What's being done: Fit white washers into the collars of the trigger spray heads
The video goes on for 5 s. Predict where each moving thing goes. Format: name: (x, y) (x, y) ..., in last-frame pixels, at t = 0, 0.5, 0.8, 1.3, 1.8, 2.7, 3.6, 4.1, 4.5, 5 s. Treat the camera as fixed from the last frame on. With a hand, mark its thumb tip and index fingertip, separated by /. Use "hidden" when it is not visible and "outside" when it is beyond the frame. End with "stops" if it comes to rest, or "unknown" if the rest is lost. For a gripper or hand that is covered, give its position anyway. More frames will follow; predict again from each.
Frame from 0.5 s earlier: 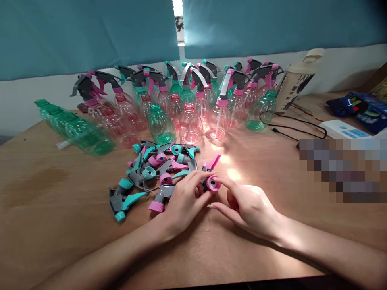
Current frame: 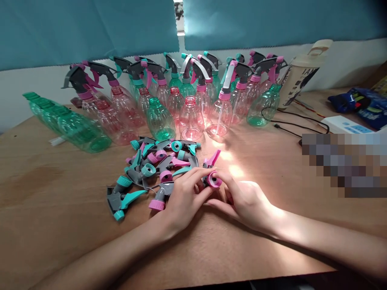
white washer: (215, 180) (219, 183) (220, 184) (220, 188) (223, 184) (228, 177) (221, 184) stops
left hand: (211, 186)/(217, 174) (214, 188)/(222, 178) (215, 190)/(224, 179) (214, 190)/(223, 179) (216, 190)/(221, 180) (214, 189)/(218, 179) (215, 191)/(219, 180) (214, 191)/(221, 181) stops
right hand: (211, 200)/(212, 174) (216, 197)/(217, 179) (217, 198)/(219, 180) (217, 197)/(216, 192) (222, 186)/(218, 186) (236, 179)/(233, 180) (229, 186)/(224, 183) (229, 192)/(225, 186) (229, 191)/(223, 184) (228, 193)/(221, 185)

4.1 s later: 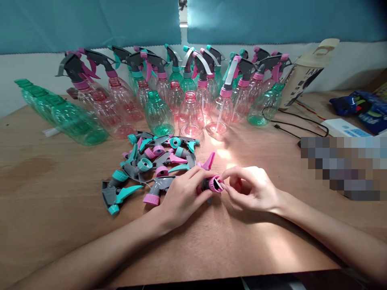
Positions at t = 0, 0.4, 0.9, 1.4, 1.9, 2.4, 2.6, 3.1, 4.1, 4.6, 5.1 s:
pink and grey trigger spray head: (209, 178) (210, 178) (211, 178) (210, 177) (211, 179) (211, 177) (211, 175) (216, 172) (259, 151) (263, 146) (263, 146)
pink and grey trigger spray head: (159, 188) (159, 188) (159, 188) (159, 188) (159, 188) (159, 188) (159, 188) (159, 188) (167, 191) (166, 190) (178, 195)
white washer: (218, 184) (218, 184) (218, 185) (219, 184) (220, 185) (219, 183) (219, 181) (222, 176) (249, 158) (262, 149) (262, 149)
left hand: (210, 189)/(217, 179) (211, 189)/(218, 179) (211, 189)/(218, 179) (214, 189)/(219, 178) (214, 190)/(220, 177) (213, 189)/(219, 177) (213, 188)/(218, 177) (225, 195)/(221, 177) (152, 194)/(160, 193) (132, 208)/(147, 201) (170, 213)/(178, 202)
right hand: (225, 190)/(221, 185) (225, 190)/(219, 183) (224, 191)/(217, 183) (222, 187)/(218, 181) (224, 192)/(221, 189) (222, 188)/(218, 182) (224, 185)/(229, 192) (221, 197)/(222, 183) (249, 169)/(242, 162) (172, 233)/(170, 199) (180, 198)/(180, 192)

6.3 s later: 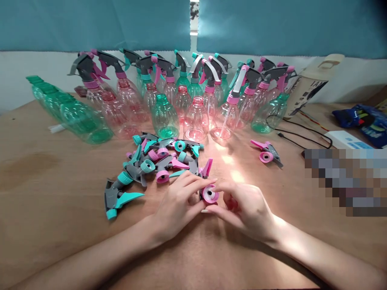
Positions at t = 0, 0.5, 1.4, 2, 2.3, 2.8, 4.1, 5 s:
pink and grey trigger spray head: (207, 187) (203, 188) (202, 180) (206, 185) (205, 184) (208, 187) (196, 172) (204, 186)
white washer: (210, 194) (208, 196) (205, 188) (210, 194) (208, 193) (211, 197) (211, 190) (223, 179)
left hand: (210, 197)/(216, 184) (207, 196)/(219, 180) (202, 188)/(212, 173) (210, 195)/(216, 187) (207, 193)/(216, 184) (211, 197)/(219, 188) (200, 185)/(204, 171) (207, 198)/(216, 186)
right hand: (210, 207)/(212, 194) (208, 221)/(211, 192) (207, 210)/(207, 187) (211, 202)/(208, 193) (216, 196)/(206, 195) (216, 195)/(212, 200) (211, 195)/(212, 187) (224, 174)/(222, 179)

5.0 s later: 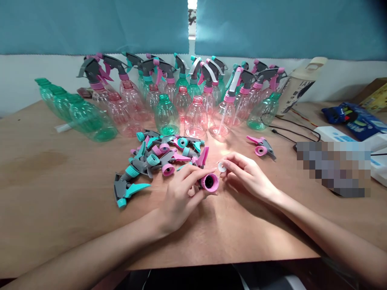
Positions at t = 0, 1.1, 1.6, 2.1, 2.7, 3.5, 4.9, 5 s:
white washer: (222, 168) (216, 187) (213, 185) (214, 187) (214, 188) (214, 188) (214, 186) (212, 185)
left hand: (208, 184)/(216, 172) (219, 194)/(221, 179) (215, 191)/(219, 175) (215, 192)/(218, 177) (214, 194)/(218, 179) (214, 193)/(218, 179) (213, 189)/(217, 176) (213, 188)/(217, 175)
right hand: (223, 163)/(220, 169) (223, 175)/(221, 172) (224, 190)/(217, 188) (222, 191)/(218, 188) (221, 192)/(216, 187) (221, 192)/(216, 189) (217, 190)/(212, 186) (215, 190)/(212, 185)

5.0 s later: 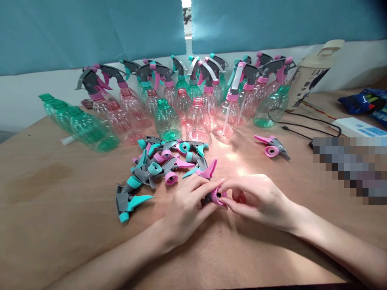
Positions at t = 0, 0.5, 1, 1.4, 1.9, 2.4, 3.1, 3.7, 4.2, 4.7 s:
pink and grey trigger spray head: (213, 191) (213, 192) (213, 191) (212, 187) (222, 197) (281, 157) (281, 168) (284, 165) stops
teal and grey trigger spray head: (199, 164) (199, 164) (199, 164) (199, 164) (199, 164) (199, 164) (199, 164) (199, 164) (226, 193) (212, 205)
white washer: (220, 197) (220, 198) (220, 196) (216, 192) (222, 195) hidden hidden (290, 172) stops
left hand: (220, 199)/(224, 184) (220, 202)/(225, 185) (221, 200)/(225, 184) (218, 194)/(223, 184) (223, 205)/(224, 177) (205, 200)/(210, 186) (170, 196)/(175, 189) (192, 192)/(191, 196) (218, 206)/(220, 206) (212, 193)/(214, 185)
right hand: (223, 201)/(219, 196) (226, 202)/(219, 198) (225, 199)/(223, 199) (227, 199)/(222, 195) (219, 210)/(221, 188) (274, 170)/(273, 157) (272, 177)/(270, 170) (213, 173)/(214, 170) (215, 189)/(216, 185) (214, 202)/(212, 187)

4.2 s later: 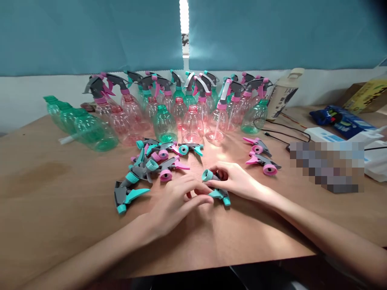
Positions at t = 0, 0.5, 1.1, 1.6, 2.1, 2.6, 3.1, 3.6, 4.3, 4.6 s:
teal and grey trigger spray head: (216, 188) (204, 198) (203, 205) (195, 185) (201, 187) (199, 183) (197, 181) (195, 177) stops
left hand: (208, 194)/(210, 195) (203, 184)/(206, 178) (208, 195)/(207, 180) (195, 181)/(198, 169) (199, 183)/(206, 172) (197, 181)/(201, 167) (193, 177)/(199, 164) (189, 173)/(197, 160) stops
right hand: (206, 182)/(207, 180) (205, 192)/(204, 180) (209, 195)/(208, 177) (213, 180)/(213, 177) (216, 180)/(217, 168) (204, 176)/(183, 159) (197, 174)/(178, 152) (196, 174)/(178, 148) (193, 174)/(177, 156) (195, 173)/(178, 158)

